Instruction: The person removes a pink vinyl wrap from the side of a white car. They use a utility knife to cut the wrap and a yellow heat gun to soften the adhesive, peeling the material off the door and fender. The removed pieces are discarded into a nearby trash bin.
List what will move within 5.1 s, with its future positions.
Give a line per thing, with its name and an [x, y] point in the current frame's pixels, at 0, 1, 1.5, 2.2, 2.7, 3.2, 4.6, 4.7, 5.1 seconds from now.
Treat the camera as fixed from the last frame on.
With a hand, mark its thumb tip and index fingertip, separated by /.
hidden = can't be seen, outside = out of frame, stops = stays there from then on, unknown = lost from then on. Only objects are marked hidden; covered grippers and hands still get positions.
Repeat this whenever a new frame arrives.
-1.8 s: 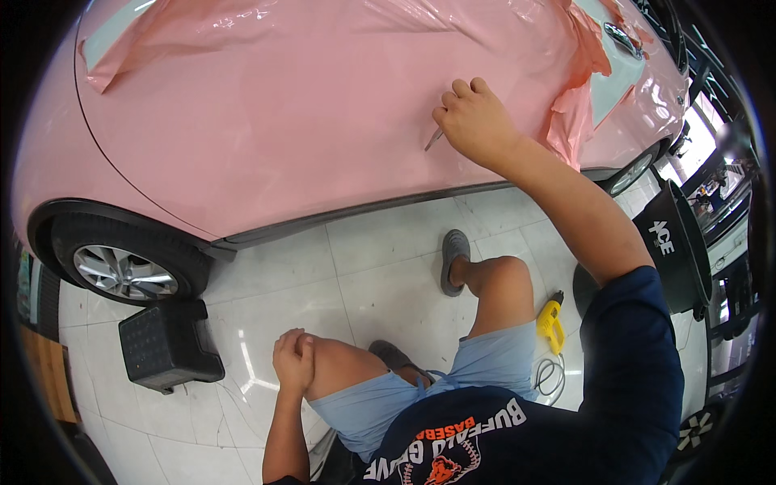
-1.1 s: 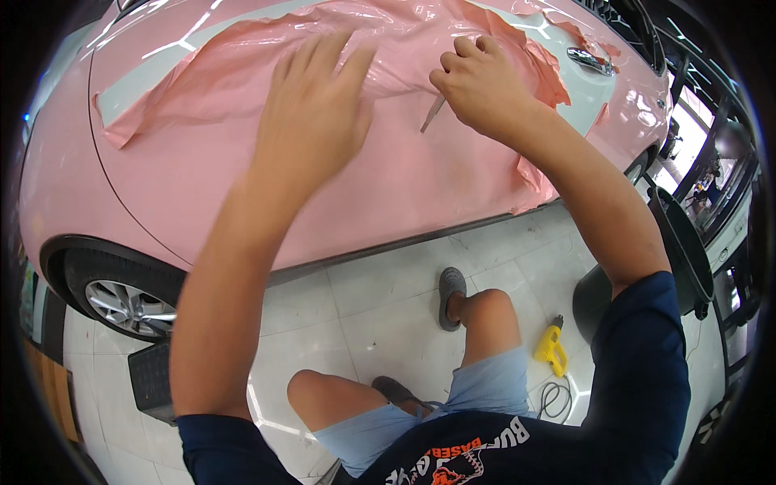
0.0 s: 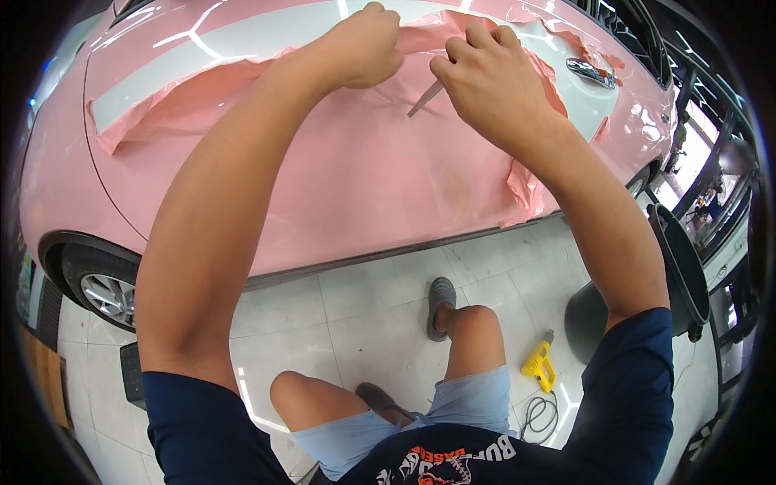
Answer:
slim utility knife: [428, 96] [437, 83] [453, 70] [630, 4] [554, 152] [433, 343] [440, 341] stops
large pink vinyl wrap piece: [495, 158] [482, 149] [485, 135] [503, 130] [492, 122] [508, 155] [482, 183] [483, 189] [502, 190]
smaller pink vinyl wrap piece: [194, 127] [192, 142] [189, 140] [200, 138] [223, 140] [296, 96] [301, 138] [307, 141] [283, 154]
left hand: [389, 43]/[386, 42] [395, 60]/[407, 58] [400, 55]/[402, 57] [409, 85]/[413, 79] [397, 85]/[395, 81] [376, 48]/[362, 44] [363, 34]/[349, 45] [357, 42]/[348, 41] [435, 197]/[472, 164]
right hand: [460, 79]/[460, 78] [474, 77]/[476, 78] [494, 73]/[499, 77] [674, 55]/[668, 47] [563, 172]/[537, 194] [441, 347]/[442, 345] [468, 226]/[460, 204] [476, 243]/[466, 216] [478, 248]/[475, 214]

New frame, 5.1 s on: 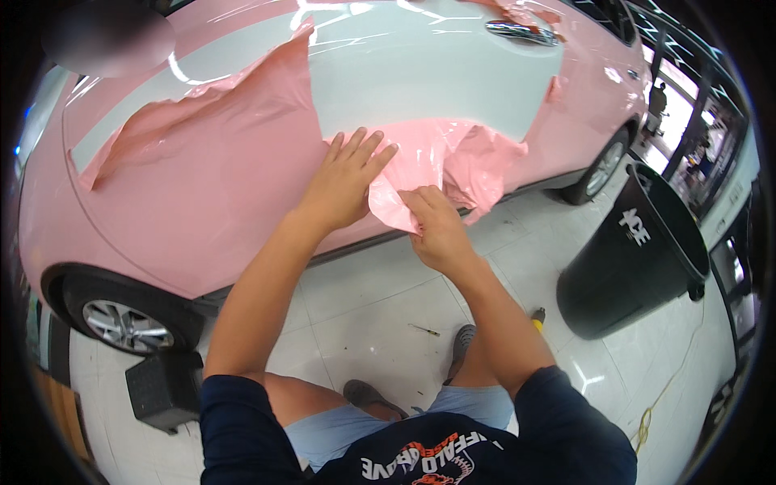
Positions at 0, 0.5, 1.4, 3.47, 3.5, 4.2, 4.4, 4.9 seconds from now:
large pink vinyl wrap piece: [446, 167] [413, 165] [428, 210] [433, 183] [434, 183] [440, 198] [416, 217] [446, 220]
left hand: [363, 184]/[391, 145] [380, 176]/[381, 152] [446, 280]/[435, 249] [445, 166]/[445, 141] [445, 167]/[445, 144] [453, 209]/[451, 187] [346, 213]/[326, 222] [379, 226]/[388, 232]
right hand: [413, 227]/[399, 193] [421, 156]/[410, 133] [462, 229]/[453, 218] [495, 155]/[492, 151] [495, 156]/[492, 153] [514, 188]/[510, 171] [453, 209]/[454, 163] [385, 219]/[373, 194]

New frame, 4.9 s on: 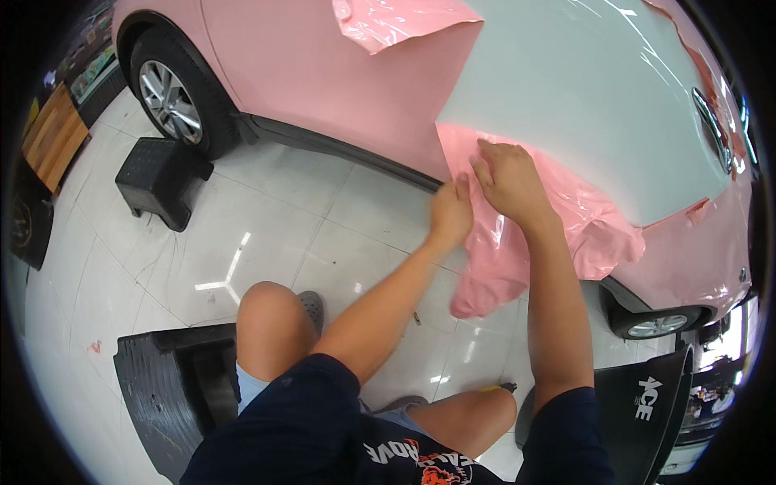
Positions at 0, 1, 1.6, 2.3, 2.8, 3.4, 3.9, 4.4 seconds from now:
large pink vinyl wrap piece: [521, 230] [528, 211] [531, 216] [532, 215] [529, 211] [524, 213] [534, 216] [536, 213]
left hand: [463, 174]/[466, 189] [425, 183]/[426, 197] [435, 169]/[444, 181] [426, 171]/[428, 183] [420, 166]/[427, 178] [424, 192]/[434, 199] [423, 176]/[426, 184] [441, 215]/[449, 211]
right hand: [475, 171]/[483, 140] [457, 226]/[460, 201] [443, 184]/[444, 172] [448, 212]/[448, 206] [428, 187]/[429, 176] [431, 203]/[431, 200] [429, 194]/[432, 189] [445, 224]/[447, 216]

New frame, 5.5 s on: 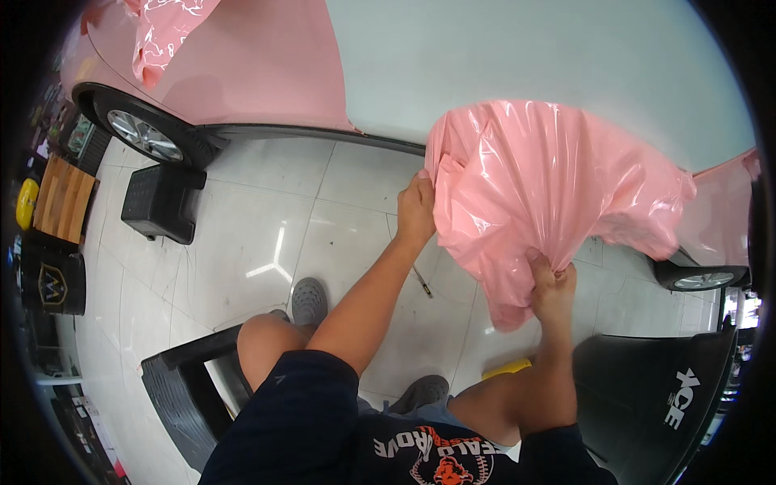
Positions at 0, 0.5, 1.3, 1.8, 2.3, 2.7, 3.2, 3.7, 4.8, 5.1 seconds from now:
large pink vinyl wrap piece: [540, 194] [555, 221] [553, 174] [564, 168] [579, 176] [617, 218] [618, 286] [633, 306] [598, 248] [587, 267]
left hand: [423, 173]/[434, 187] [468, 241]/[468, 231] [451, 258]/[448, 244] unknown
right hand: [531, 248]/[526, 249] [508, 260]/[500, 255] [475, 185]/[451, 175] [475, 180]/[456, 165] [499, 203]/[481, 194] [552, 271]/[534, 266] [598, 357]/[590, 352] [630, 381]/[625, 359] [602, 228]/[591, 220] [615, 229]/[597, 218]

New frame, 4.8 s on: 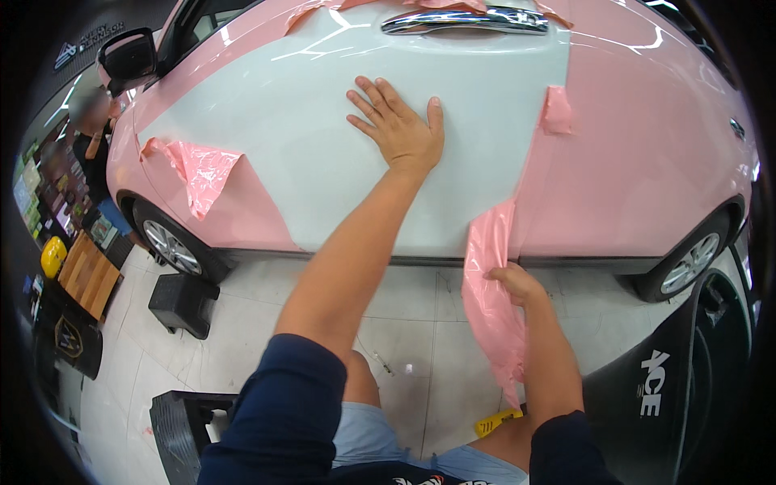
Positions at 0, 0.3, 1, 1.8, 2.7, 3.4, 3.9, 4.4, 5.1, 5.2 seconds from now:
large pink vinyl wrap piece: [493, 291] [477, 308] [453, 284] [444, 284] [466, 324] [584, 297] [539, 286] [558, 283] [534, 306] [538, 307]
left hand: [431, 107]/[375, 79] [429, 99]/[368, 80] [438, 85]/[367, 69] unknown
right hand: [486, 274]/[482, 272] [487, 269]/[476, 268] [483, 258]/[469, 253] [477, 262]/[467, 256] [511, 286]/[501, 285] [537, 234]/[568, 221] [514, 215]/[519, 220] [563, 225]/[573, 234] [546, 249]/[548, 242] [546, 246]/[549, 236]

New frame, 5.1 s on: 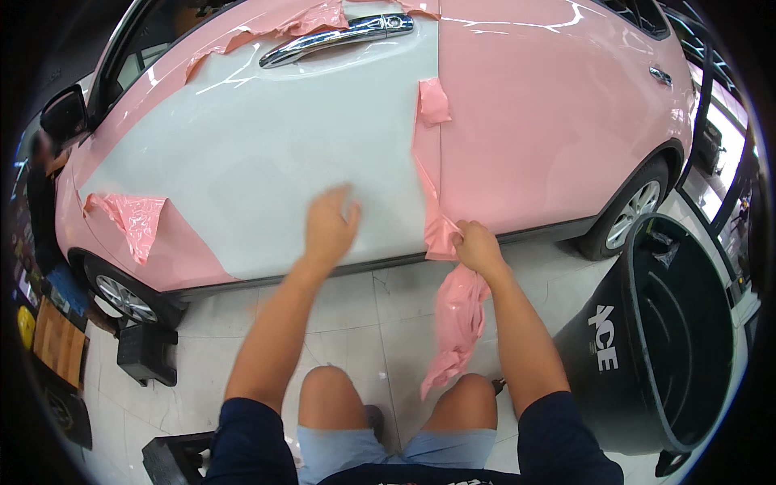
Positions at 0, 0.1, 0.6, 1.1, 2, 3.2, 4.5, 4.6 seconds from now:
large pink vinyl wrap piece: [458, 291] [461, 291] [439, 278] [435, 285] [389, 280] [395, 368] [478, 310] [478, 310]
white car door with chrome handle: [279, 152] [279, 152] [279, 152] [279, 152] [279, 151] [181, 276] [191, 269] [200, 273]
left hand: [358, 206]/[348, 189] [383, 236]/[375, 224] [445, 260]/[440, 255] [444, 271]/[446, 270] [334, 34]/[311, 38] [116, 122]/[102, 126] [114, 149]/[113, 140] [123, 149]/[121, 139]
right hand: [457, 235]/[459, 228] [456, 233]/[457, 222] [447, 249]/[447, 243] [456, 259]/[449, 271] [413, 271]/[406, 271] [424, 358]/[422, 356] [508, 324]/[511, 316] [544, 312]/[545, 303]

